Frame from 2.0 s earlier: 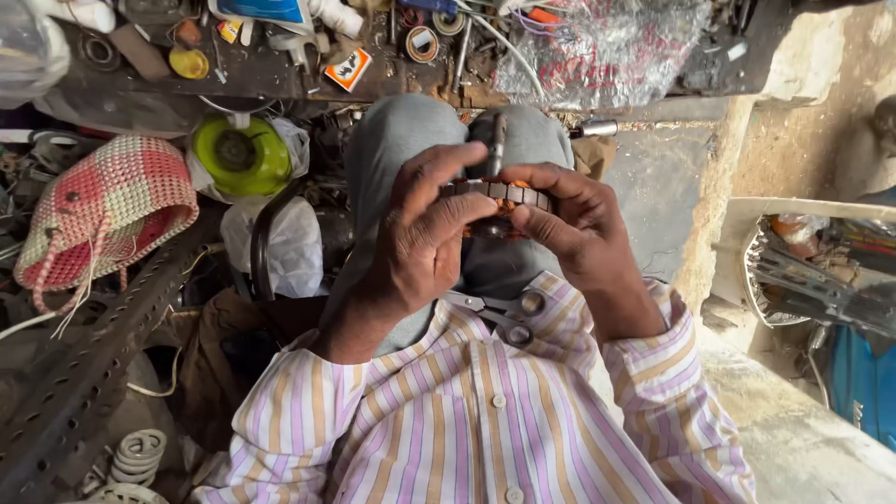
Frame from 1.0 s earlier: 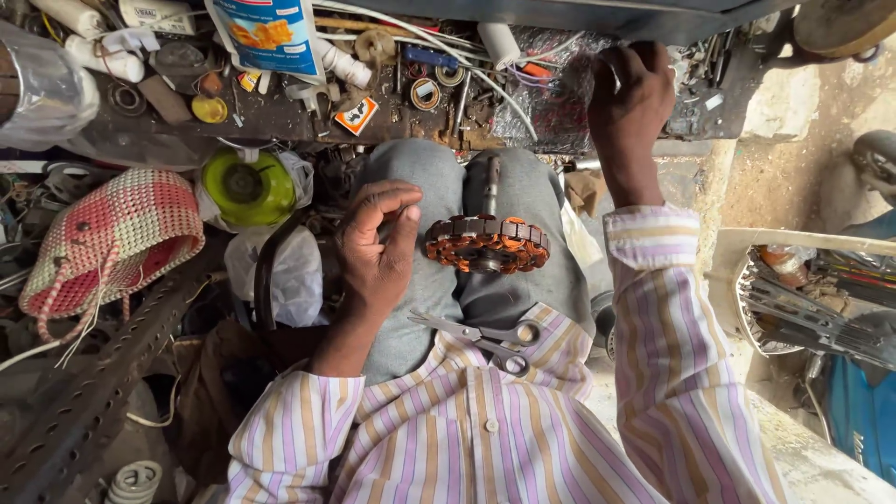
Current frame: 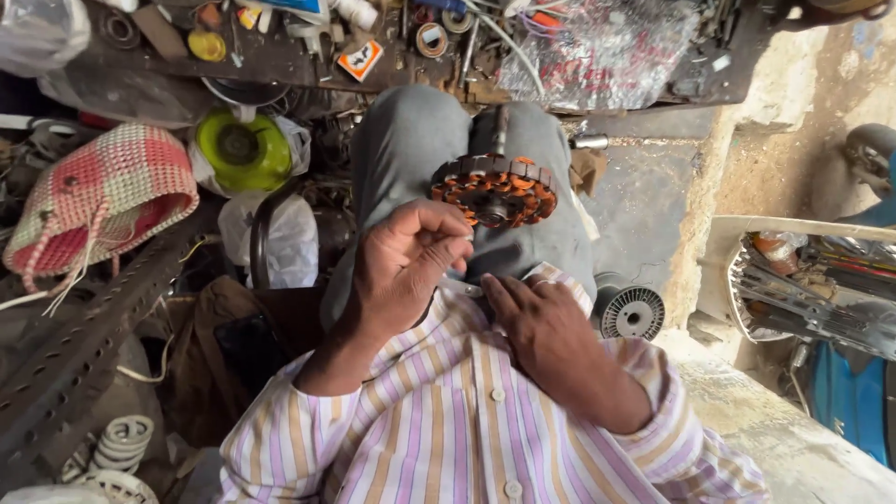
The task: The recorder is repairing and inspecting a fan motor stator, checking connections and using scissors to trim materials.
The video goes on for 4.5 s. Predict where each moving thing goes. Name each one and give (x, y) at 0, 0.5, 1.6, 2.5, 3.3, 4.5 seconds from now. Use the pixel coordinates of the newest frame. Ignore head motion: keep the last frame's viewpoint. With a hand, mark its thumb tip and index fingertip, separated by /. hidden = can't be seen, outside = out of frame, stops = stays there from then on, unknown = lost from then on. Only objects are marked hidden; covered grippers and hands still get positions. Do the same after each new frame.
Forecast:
scissors: (473, 291) (505, 300) stops
small white insulation piece: (468, 238) (485, 246) (485, 188) (508, 180) (502, 174) hidden
left hand: (463, 242)/(463, 235) (474, 248)/(471, 240) (478, 203)/(482, 179) (500, 210)/(506, 182) (493, 184)/(494, 164) (473, 188)/(482, 188)
right hand: (487, 333)/(489, 277) (503, 357)/(502, 275) (532, 216)/(553, 185) (515, 204)/(511, 171) (508, 195)/(510, 170) (513, 194)/(514, 163)

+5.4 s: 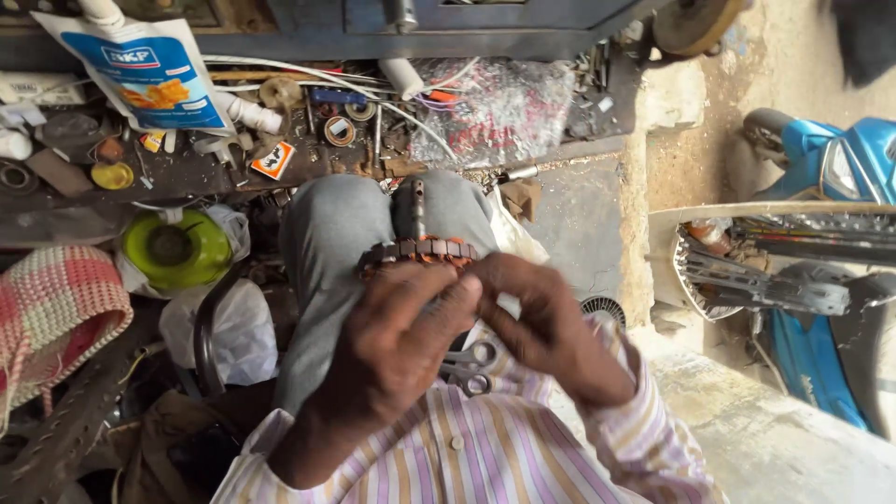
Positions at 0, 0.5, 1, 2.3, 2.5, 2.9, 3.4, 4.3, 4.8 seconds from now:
fan motor stator with copper windings: (420, 256) (420, 256) (420, 256) (420, 256) (440, 263) (435, 262) (432, 263) (437, 261) (441, 279)
scissors: (465, 367) (433, 363) (456, 367) (467, 378) stops
small white insulation piece: hidden (407, 321) (421, 316) (425, 276) (429, 272) (433, 275) (435, 269) hidden hidden
left hand: (466, 317)/(474, 280) (395, 328)/(396, 319) (415, 321)/(415, 309) (416, 289)/(414, 276) (427, 285)/(428, 271) (417, 296)/(426, 281) (435, 294)/(432, 273) (434, 263)/(427, 251) (435, 292)/(427, 274)
right hand: (478, 304)/(470, 293) (471, 401)/(452, 349) (465, 423)/(445, 343) (474, 293)/(484, 250) (462, 277)/(446, 239) (454, 280)/(443, 251) (453, 278)/(447, 249) (450, 267)/(446, 246) (448, 298)/(446, 264)

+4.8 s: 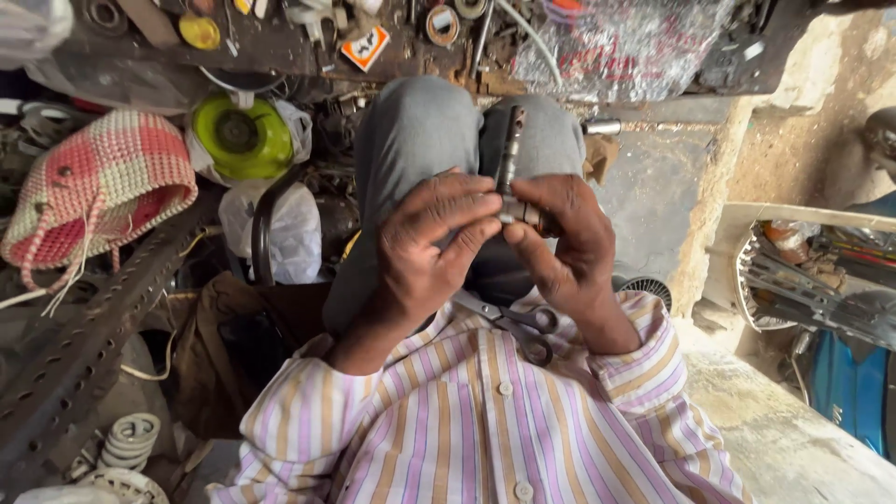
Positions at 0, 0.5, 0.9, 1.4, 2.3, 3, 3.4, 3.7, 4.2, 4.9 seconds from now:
fan motor stator with copper windings: (507, 210) (528, 199) (514, 192) (517, 199) (485, 205) stops
scissors: (507, 321) (507, 321) (507, 321) (507, 321) (507, 321) (507, 321) (482, 325) (468, 312) (520, 286) (490, 292)
left hand: (497, 224)/(494, 201) (484, 205)/(511, 184) (478, 196)/(504, 189) (483, 205)/(512, 185) (412, 169)/(400, 117) (412, 168)/(398, 124) (401, 167)/(390, 125) (336, 147)/(353, 98) outside (307, 336)/(303, 318)
right hand: (511, 232)/(518, 194) (510, 213)/(511, 168) (536, 212)/(529, 170) (535, 213)/(543, 175) (703, 109)/(714, 88) (652, 151)/(650, 107) (518, 352)/(510, 316) (518, 367)/(489, 309) (535, 356)/(517, 295) (511, 348)/(495, 287)

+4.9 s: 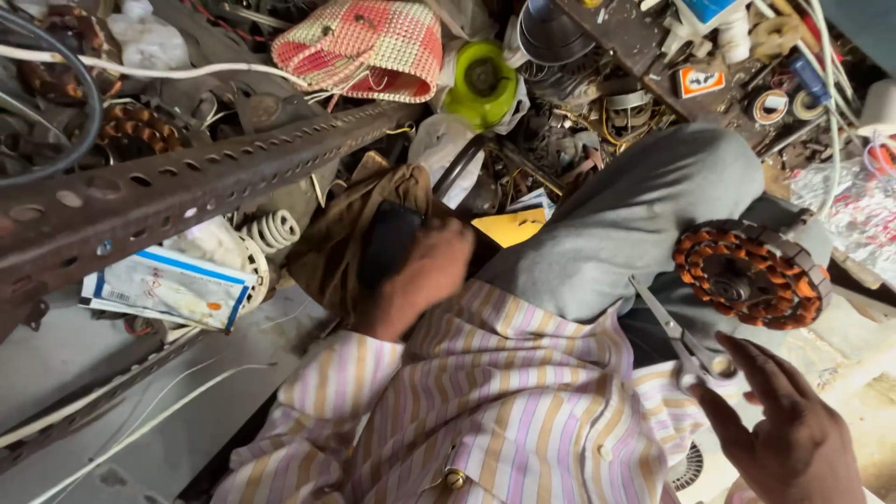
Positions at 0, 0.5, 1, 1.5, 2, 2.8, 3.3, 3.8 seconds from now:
fan motor stator with copper windings: (750, 274) (750, 274) (778, 241) (782, 233) (764, 236) (838, 219) (637, 247) (464, 214)
scissors: (680, 336) (694, 320) stops
translucent white plastic bag: (710, 320) (710, 320) (710, 320) (710, 320) (710, 320) (710, 320) (684, 308) (656, 298)
left hand: (455, 257)/(460, 242) (445, 106)/(429, 64) (465, 112)/(467, 87) (455, 142)/(451, 142) (569, 121)/(560, 125) (845, 224)/(875, 173) (662, 231)/(667, 191) (461, 163)/(469, 149)
right hand: (697, 389)/(725, 334) outside (783, 247)/(813, 246) (789, 236)/(826, 242) (767, 245)/(803, 240) outside (663, 331)/(677, 340) (648, 332)/(657, 340)

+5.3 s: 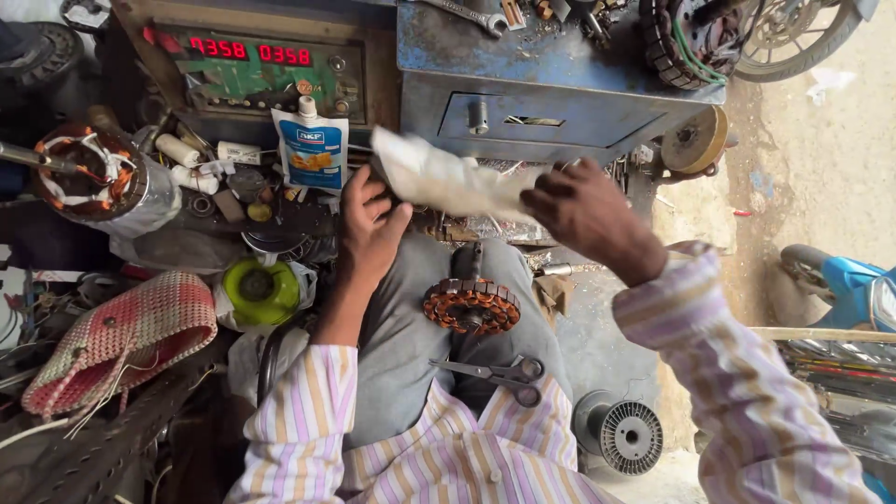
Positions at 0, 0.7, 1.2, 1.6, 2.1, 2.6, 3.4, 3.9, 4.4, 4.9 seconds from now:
translucent white plastic bag: (455, 179) (464, 202) (448, 196) (449, 192) (454, 192) (476, 203) stops
left hand: (408, 209)/(364, 169) (411, 176)/(403, 169) (399, 183)/(393, 171) (389, 194)/(379, 178) (383, 208)/(373, 191) (479, 69)/(478, 38) (504, 52)/(505, 54) (519, 17)/(518, 16) (533, 39)/(520, 26) (516, 2)/(506, 2)
right hand: (525, 211)/(523, 198) (527, 225)/(513, 200) (494, 198)/(498, 190) (497, 186)/(502, 193) (519, 181)/(514, 175) (564, 46)/(555, 9) (621, 17)/(608, 2) (604, 219)/(608, 215) (531, 388)/(521, 356) (538, 394)/(523, 362)

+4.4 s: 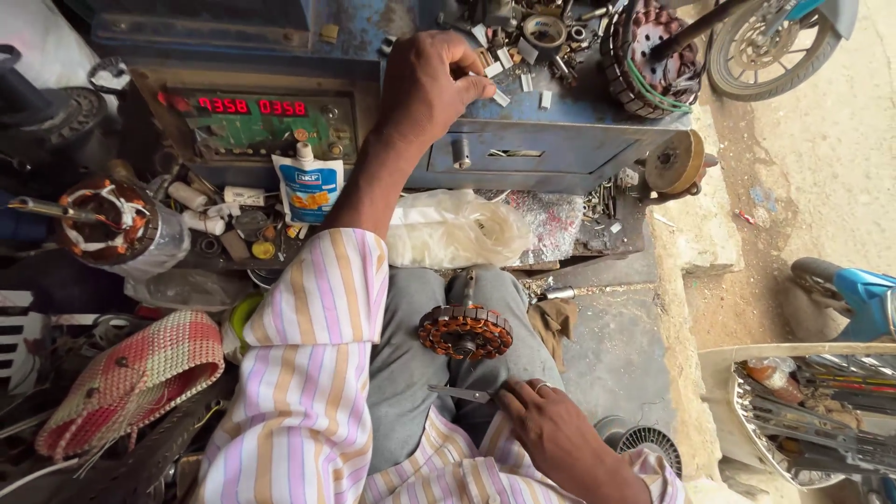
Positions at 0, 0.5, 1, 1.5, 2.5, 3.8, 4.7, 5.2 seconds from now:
fan motor stator with copper windings: (465, 330) (465, 330) (465, 330) (465, 330) (465, 330) (479, 352) (472, 353) (464, 363)
scissors: (477, 396) (489, 402) (519, 428) (498, 429) (484, 457) stops
small white insulation piece: hidden hidden (488, 372) (480, 377) (457, 354) hidden (480, 358) hidden
left hand: (493, 86)/(478, 75) (471, 54)/(462, 55) (478, 377)/(480, 366) (474, 382)/(473, 375) (452, 364)/(452, 351) (485, 373)/(480, 355) (474, 368)/(476, 344) (453, 324)/(448, 303)
right hand: (513, 424)/(502, 390) (519, 430)/(502, 397) (519, 480)/(506, 405) (500, 481)/(492, 410) (504, 439)/(499, 418) (491, 369)/(488, 340) (487, 362)/(482, 343) (469, 370)/(475, 337)

